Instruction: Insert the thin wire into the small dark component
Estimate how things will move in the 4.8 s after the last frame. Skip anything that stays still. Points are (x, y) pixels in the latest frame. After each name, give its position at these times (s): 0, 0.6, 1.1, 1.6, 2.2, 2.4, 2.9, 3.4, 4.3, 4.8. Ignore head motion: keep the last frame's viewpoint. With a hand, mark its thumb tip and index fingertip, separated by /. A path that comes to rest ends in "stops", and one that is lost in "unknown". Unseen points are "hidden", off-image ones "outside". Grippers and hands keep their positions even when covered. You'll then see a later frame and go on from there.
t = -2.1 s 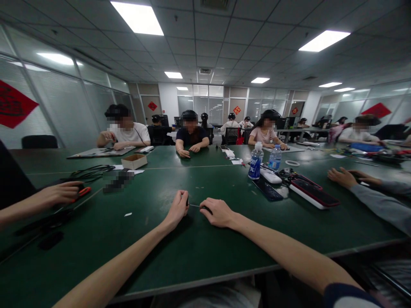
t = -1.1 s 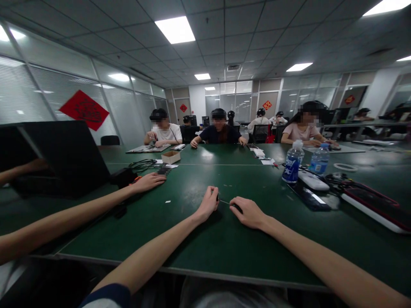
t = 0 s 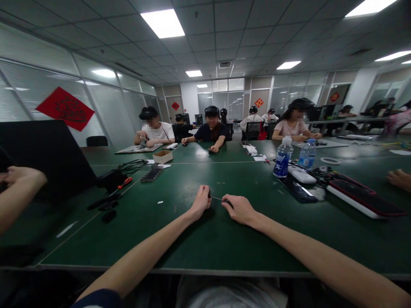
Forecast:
right hand: (225, 200)/(224, 198) (229, 198)/(229, 196) (227, 204)/(225, 200) stops

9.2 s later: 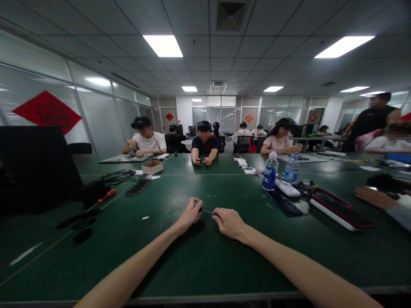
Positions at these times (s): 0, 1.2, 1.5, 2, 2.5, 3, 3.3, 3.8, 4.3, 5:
thin metal wire tool with black handle: (213, 214) (215, 211) (215, 213) (214, 215) (215, 213) (215, 214) (214, 214) (220, 203) (217, 210) (216, 214)
left hand: (202, 200)/(202, 205) (201, 202)/(202, 205) (201, 201)/(202, 204) (202, 202)/(203, 206) (202, 202)/(203, 206) (202, 202)/(203, 206) (202, 201)/(203, 205) (209, 206)/(208, 209) (205, 203)/(205, 206) (203, 203)/(203, 205)
right hand: (215, 217)/(215, 215) (216, 214)/(215, 214) (216, 217)/(216, 218) (216, 218)/(216, 219) (216, 216)/(217, 218) (216, 218)/(216, 219) (215, 217)/(215, 218) (220, 206)/(220, 208) (218, 213)/(218, 213) (218, 218)/(216, 215)

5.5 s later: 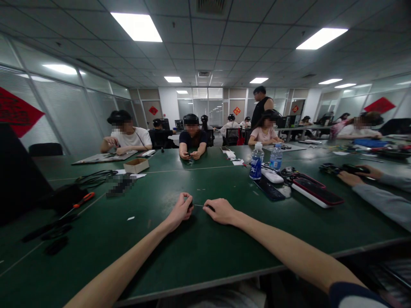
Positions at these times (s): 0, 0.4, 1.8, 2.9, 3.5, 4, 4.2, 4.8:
thin metal wire tool with black handle: (204, 206) (208, 196) (204, 206) stops
right hand: (205, 209)/(205, 208) (209, 199)/(208, 200) (204, 209)/(204, 210) stops

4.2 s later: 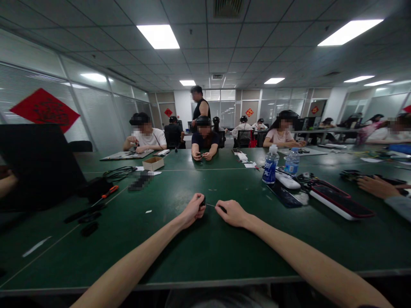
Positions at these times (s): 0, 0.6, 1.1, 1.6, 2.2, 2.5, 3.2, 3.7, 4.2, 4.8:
thin metal wire tool with black handle: (216, 206) (216, 206) (216, 206) (215, 205) (215, 205) (215, 205) (215, 205) (222, 196) (219, 201) (217, 205)
right hand: (217, 209)/(217, 210) (217, 209)/(217, 210) (216, 208)/(218, 209) (216, 207)/(218, 209) (216, 207)/(218, 209) (216, 207)/(218, 209) (216, 206)/(218, 208) (222, 198)/(221, 202) (219, 203)/(219, 205) (217, 208)/(217, 209)

